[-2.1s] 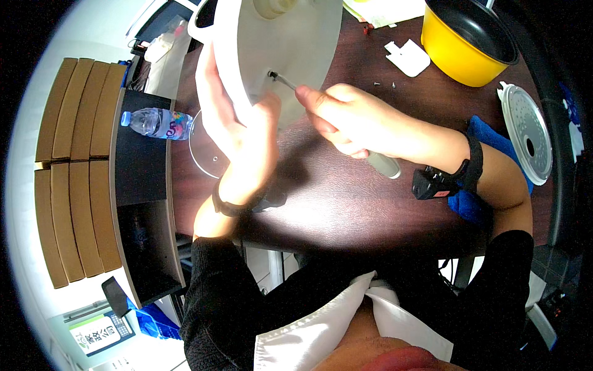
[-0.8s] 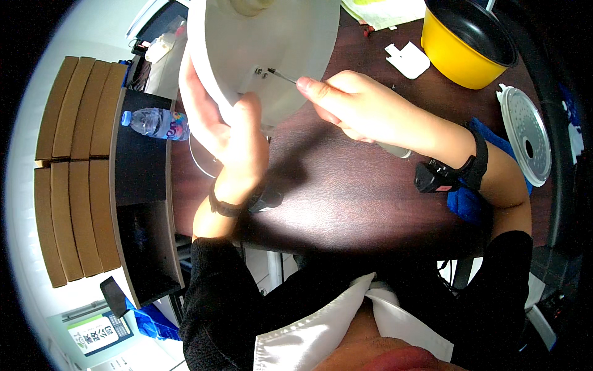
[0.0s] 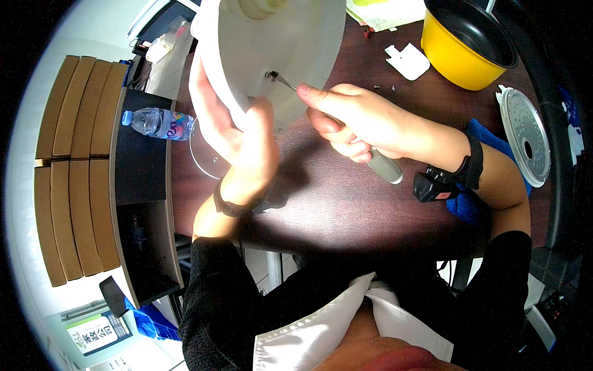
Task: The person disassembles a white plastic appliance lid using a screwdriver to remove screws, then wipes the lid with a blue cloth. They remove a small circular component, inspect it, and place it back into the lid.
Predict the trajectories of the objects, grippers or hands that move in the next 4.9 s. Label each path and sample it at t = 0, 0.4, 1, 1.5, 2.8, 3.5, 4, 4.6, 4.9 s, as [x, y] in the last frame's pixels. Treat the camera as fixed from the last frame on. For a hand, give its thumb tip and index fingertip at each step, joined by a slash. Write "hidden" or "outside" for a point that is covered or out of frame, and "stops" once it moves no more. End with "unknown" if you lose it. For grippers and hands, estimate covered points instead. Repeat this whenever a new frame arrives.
gray-handled screwdriver: [341, 130] [339, 132] [340, 125] [352, 88] [363, 78] [347, 125] [350, 103] [346, 119] [346, 120]
left hand: [258, 95]/[203, 49] [256, 100]/[204, 52] [276, 108]/[211, 53] [258, 94]/[201, 49] [271, 92]/[220, 44] unknown
right hand: [300, 89]/[339, 128] [302, 90]/[339, 130] [301, 90]/[342, 129] [307, 85]/[337, 97] [319, 79]/[348, 82] [299, 90]/[341, 125] [305, 97]/[329, 108] [297, 86]/[344, 124] [299, 86]/[336, 125]

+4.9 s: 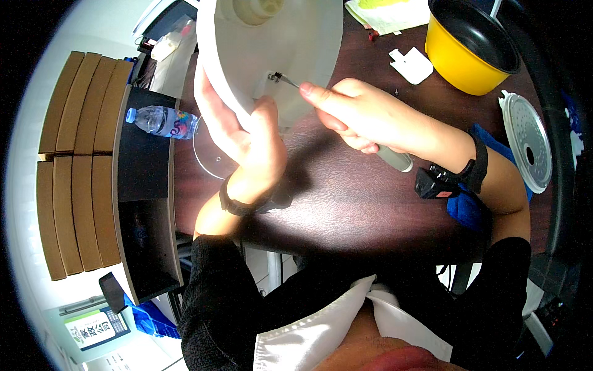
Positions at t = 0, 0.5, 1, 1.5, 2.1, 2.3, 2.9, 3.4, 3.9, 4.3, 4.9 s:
white plastic appliance lid: [271, 54] [277, 55] [262, 55] [276, 55] [270, 53] [289, 54] [310, 59] [312, 59] [311, 57] [321, 54] [325, 70]
gray-handled screwdriver: [347, 123] [360, 84] [347, 116] [352, 111] [358, 81] [367, 86] [354, 99] [349, 98] [347, 98] [352, 93] [352, 100]
left hand: [258, 97]/[205, 55] [273, 107]/[214, 56] [256, 94]/[199, 57] [276, 103]/[217, 56] [265, 94]/[209, 52] [273, 98]/[227, 53] [295, 120]/[246, 58] [294, 116]/[251, 54] [294, 117]/[254, 54] [298, 100]/[272, 42] [293, 93]/[299, 51]
right hand: [301, 89]/[337, 127] [315, 90]/[347, 91] [296, 86]/[348, 121] [300, 104]/[331, 119] [310, 93]/[343, 84] [303, 92]/[318, 83] [317, 105]/[317, 91] [312, 104]/[322, 89] [311, 104]/[321, 90] [309, 104]/[316, 88] [315, 113]/[322, 95]

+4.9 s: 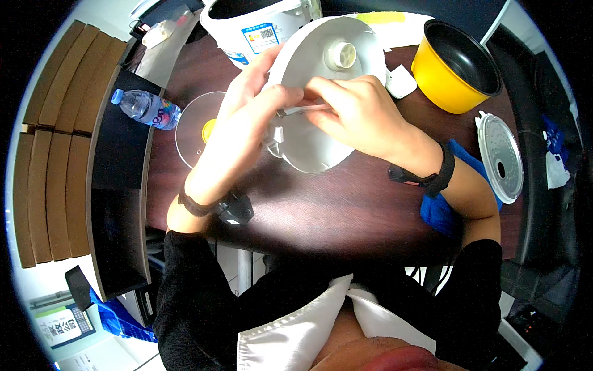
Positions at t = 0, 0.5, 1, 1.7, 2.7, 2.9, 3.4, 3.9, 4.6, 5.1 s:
white plastic appliance lid: [324, 74] [313, 77] [264, 103] [254, 99] [241, 108] [245, 99] [249, 95] [326, 70] [343, 70] [340, 73]
gray-handled screwdriver: [343, 105] [344, 107] [375, 78] [375, 69] [369, 115] [367, 117] [358, 120] [349, 149] stops
left hand: [294, 90]/[301, 53] [292, 79]/[301, 53] [252, 59]/[261, 27] [245, 52]/[250, 32] [207, 104]/[208, 74] [211, 110]/[206, 77] [214, 117]/[201, 79] [291, 68]/[293, 32] [318, 67]/[318, 28] [317, 72]/[318, 28]
right hand: [306, 113]/[315, 97] [312, 118]/[311, 99] [357, 88]/[360, 82] [356, 79]/[371, 79] [378, 84]/[364, 92] [371, 90]/[359, 98] [348, 106]/[337, 114] [336, 120]/[341, 161] [339, 115]/[350, 155] [337, 115]/[351, 156]

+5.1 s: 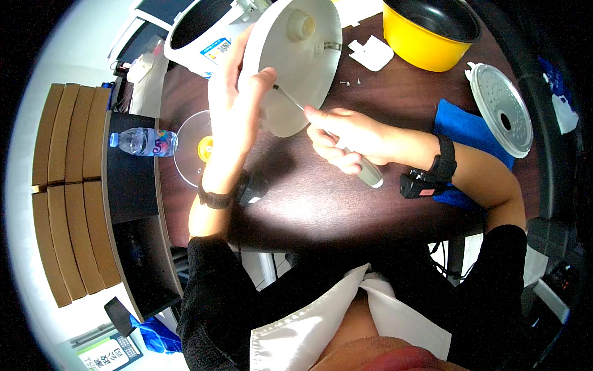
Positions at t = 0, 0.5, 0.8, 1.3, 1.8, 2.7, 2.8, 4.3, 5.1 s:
white plastic appliance lid: [294, 65] [240, 65] [251, 68] stops
gray-handled screwdriver: [331, 137] [281, 138] [286, 135] [289, 127] [310, 84] [298, 117] [298, 120] [302, 119] [311, 106]
left hand: [268, 73]/[259, 29] [213, 69]/[207, 31] [231, 66]/[229, 32] [223, 65]/[225, 37] [224, 66]/[228, 35] [224, 64]/[226, 34] [223, 64]/[225, 34] [223, 64]/[222, 36] [228, 62]/[222, 33]
right hand: [308, 106]/[333, 143] [255, 107]/[282, 143] [262, 105]/[286, 140] [259, 102]/[292, 130] [278, 91]/[305, 91] [262, 95]/[302, 118] [262, 97]/[301, 120] [263, 96]/[304, 120] [267, 94]/[308, 115]

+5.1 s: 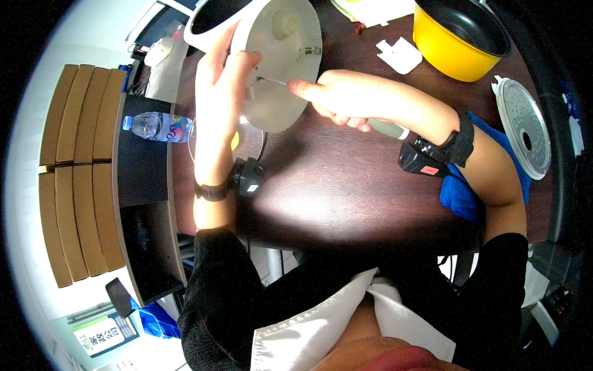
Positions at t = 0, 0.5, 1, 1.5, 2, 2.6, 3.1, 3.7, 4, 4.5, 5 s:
gray-handled screwdriver: [335, 105] [333, 95] [332, 110] [343, 74] [330, 113] [347, 77] [331, 112] [336, 85] [333, 109] [331, 112] [328, 117]
left hand: [252, 52]/[247, 21] [249, 54]/[244, 27] [250, 53]/[249, 23] [249, 52]/[248, 23] [249, 53]/[247, 23] [254, 54]/[249, 23] [251, 56]/[246, 25] [254, 53]/[248, 24] [252, 55]/[247, 26] [249, 56]/[247, 25] [237, 55]/[244, 27]
right hand: [291, 88]/[331, 114] [294, 93]/[330, 105] [285, 90]/[336, 114] [296, 78]/[336, 82] [287, 91]/[336, 114] [300, 83]/[343, 85] [286, 91]/[335, 119] [289, 79]/[341, 100] [288, 90]/[338, 113] [289, 90]/[338, 111] [287, 92]/[334, 116]

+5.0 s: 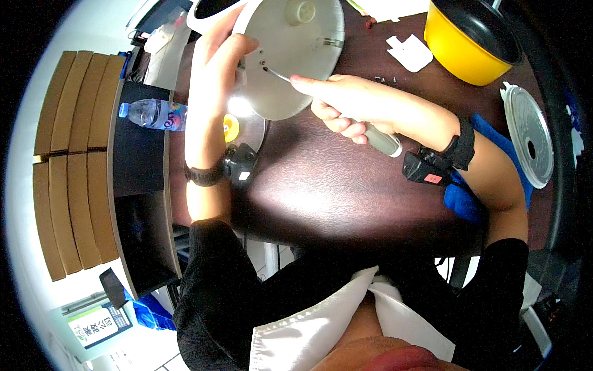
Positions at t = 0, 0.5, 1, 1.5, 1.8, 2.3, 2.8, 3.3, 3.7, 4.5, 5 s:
white plastic appliance lid: [291, 51] [294, 54] [290, 51] [291, 52] [291, 52] [292, 52] [287, 54] [283, 58] [302, 54] [312, 57] [306, 52]
gray-handled screwdriver: [335, 110] [331, 109] [329, 102] [330, 103] [330, 104] [336, 100] [348, 71] [355, 50] [409, 15] outside outside
left hand: [243, 40]/[252, 12] [235, 51]/[249, 23] [242, 40]/[259, 8] [240, 40]/[260, 6] [245, 36]/[262, 6] [250, 26]/outside [250, 40]/outside [258, 37]/outside [269, 48]/[278, 25] [287, 57]/[286, 51] [275, 50]/[276, 42]
right hand: [294, 81]/[342, 109] [296, 82]/[338, 115] [301, 72]/[338, 108] [302, 71]/[338, 109] [301, 71]/[338, 110] [299, 72]/[336, 108] [312, 72]/[359, 81] [316, 48]/[369, 67] outside/[401, 24] outside outside

